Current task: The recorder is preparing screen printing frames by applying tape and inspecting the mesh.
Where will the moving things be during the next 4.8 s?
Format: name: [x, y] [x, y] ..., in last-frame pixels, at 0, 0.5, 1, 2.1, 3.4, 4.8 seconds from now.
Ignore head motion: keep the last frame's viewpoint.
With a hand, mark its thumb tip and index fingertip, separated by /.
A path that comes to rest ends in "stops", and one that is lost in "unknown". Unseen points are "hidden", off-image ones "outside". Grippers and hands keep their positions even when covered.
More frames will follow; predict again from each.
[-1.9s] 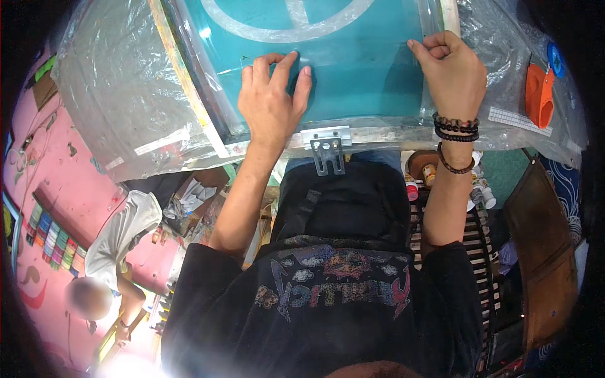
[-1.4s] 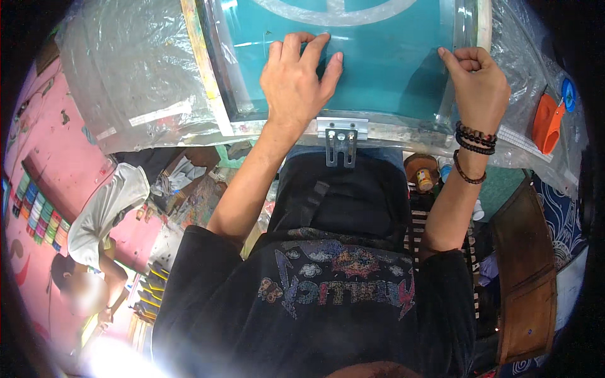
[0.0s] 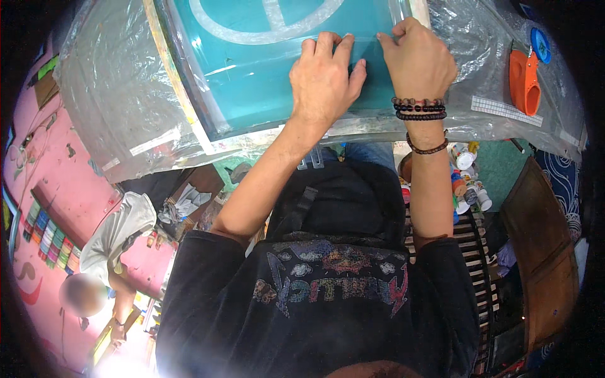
left hand: [361, 62]/[351, 38] [383, 62]/[379, 39] [332, 63]/[323, 38] [269, 95]/[255, 73] [209, 113]/[203, 105] [200, 112]/[199, 110]
right hand: [384, 34]/[401, 32] [391, 30]/[411, 18] [347, 55]/[336, 35] [336, 69]/[344, 40] [226, 95]/[230, 62] [346, 71]/[359, 51]

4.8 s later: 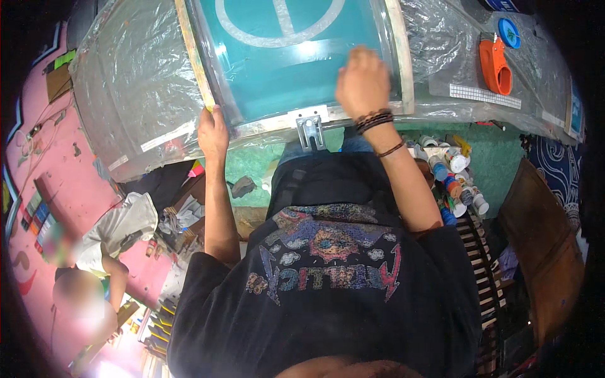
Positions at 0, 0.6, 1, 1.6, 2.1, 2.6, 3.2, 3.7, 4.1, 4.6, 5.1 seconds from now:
orange tape dispenser: [494, 66] [494, 66] [494, 66] [494, 61] [493, 52] [433, 98] [397, 145] [352, 138] [435, 94] [454, 74] [442, 65]
strip of clear tape: hidden hidden hidden hidden hidden hidden hidden hidden [285, 90] [301, 70] [305, 68]
left hand: [216, 106]/[213, 107] [218, 105]/[210, 109] [256, 89]/[240, 75] [356, 73]/[341, 53] [390, 118]/[386, 98] [341, 125]/[324, 65] [339, 152]/[349, 132] [308, 123]/[309, 116] [199, 101]/[198, 99] [209, 92]/[209, 93] [214, 93]/[217, 99]
right hand: [342, 70]/[352, 54] [327, 74]/[331, 52] [378, 63]/[386, 54] [483, 67]/[505, 66] [479, 50]/[502, 47] [432, 118]/[430, 73] [401, 168]/[380, 127] [340, 162]/[344, 115] [430, 105]/[437, 75] [448, 76]/[455, 55] [432, 66]/[445, 50]

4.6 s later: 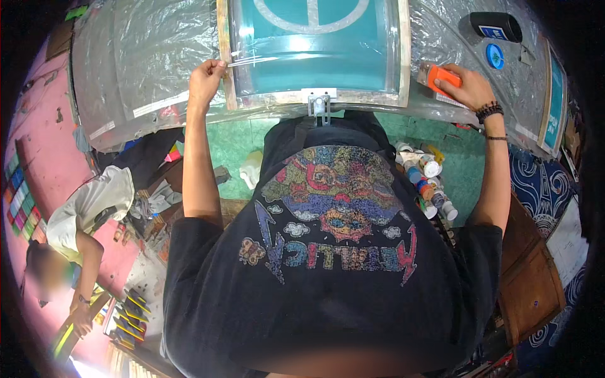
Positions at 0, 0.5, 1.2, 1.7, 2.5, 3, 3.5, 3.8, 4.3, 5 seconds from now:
orange tape dispenser: [444, 81] [435, 74] [445, 78] [464, 64] [468, 75] stops
strip of clear tape: [320, 57] [322, 56] [322, 58] [317, 55] [305, 47] [311, 58] stops
left hand: [223, 62]/[221, 65] [229, 64]/[228, 71] [228, 67]/[228, 71] [227, 67]/[228, 72] [235, 55]/[228, 56] [228, 64]/[220, 66] [230, 67]/[224, 68] [232, 66]/[225, 67] [238, 61]/[232, 62] [227, 62]/[214, 54]
right hand: [440, 82]/[447, 68] [427, 73]/[439, 63] [433, 72]/[444, 70] [462, 58]/[479, 57] [367, 52]/[361, 42] [359, 73]/[378, 53] [316, 74]/[332, 51] [279, 81]/[299, 55] [249, 77]/[272, 52] [245, 78]/[266, 52]

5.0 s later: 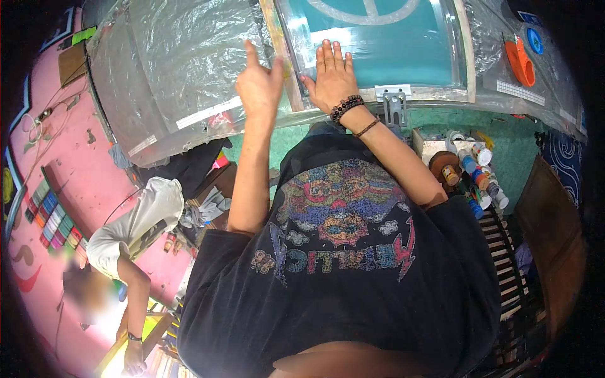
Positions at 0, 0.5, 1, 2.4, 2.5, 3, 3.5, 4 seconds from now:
left hand: [282, 60]/[263, 53] [278, 64]/[276, 62] [285, 70]/[274, 65] [293, 37]/[279, 39] [303, 27]/[287, 28] unknown
right hand: [304, 76]/[321, 47] [301, 85]/[294, 60] [395, 60]/[418, 52] [520, 81]/[533, 84] [534, 102]/[546, 104] unknown

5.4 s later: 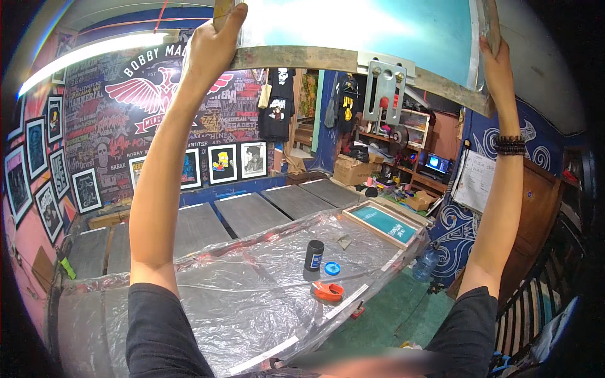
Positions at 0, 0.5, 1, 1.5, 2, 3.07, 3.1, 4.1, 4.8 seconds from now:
wooden printing screen with teal peace-sign mesh: [364, 14] [367, 16] [354, 12] [350, 18] [346, 25] [345, 34] [344, 34] [341, 21] [340, 30]
left hand: [243, 6]/[232, 34] outside/[235, 27] [231, 6]/[221, 35] [223, 58]/[216, 87] [227, 61]/[218, 92] [228, 72]/[222, 100] [228, 71]/[221, 98] [219, 28]/[212, 53] [216, 51]/[209, 80]
right hand: [482, 35]/[495, 33] [481, 35]/[493, 35] [470, 29]/[483, 28] [463, 66]/[478, 61] [457, 66]/[470, 60] [454, 72]/[469, 65] [454, 72]/[469, 64] [452, 39]/[466, 35] [440, 56]/[456, 47]

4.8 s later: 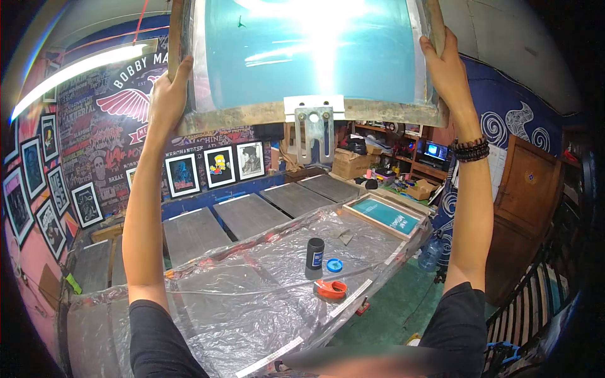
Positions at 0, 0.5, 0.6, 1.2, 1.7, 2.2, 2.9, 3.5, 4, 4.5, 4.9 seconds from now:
wooden printing screen with teal peace-sign mesh: [312, 19] [307, 27] [309, 40] [321, 83] [316, 109] [308, 125] [315, 135] [302, 171] [294, 181] [276, 198] [253, 238]
left hand: [189, 57]/[187, 87] [194, 59]/[190, 84] [196, 58]/[191, 83] [207, 63]/[201, 86] [201, 102]/[198, 109] [249, 108]/[224, 66] [153, 101]/[154, 104] [144, 187]/[167, 185] [158, 273]/[177, 269] [167, 304]/[183, 302] [225, 361]/[217, 362]
right hand: [423, 36]/[440, 26] [432, 32]/[450, 26] [436, 33]/[454, 30] [442, 54]/[461, 50] [432, 61]/[449, 54] [424, 80]/[444, 71] [427, 98]/[446, 91] [406, 109]/[417, 99] [387, 110]/[400, 100] [373, 118]/[386, 107] [321, 161]/[334, 151]

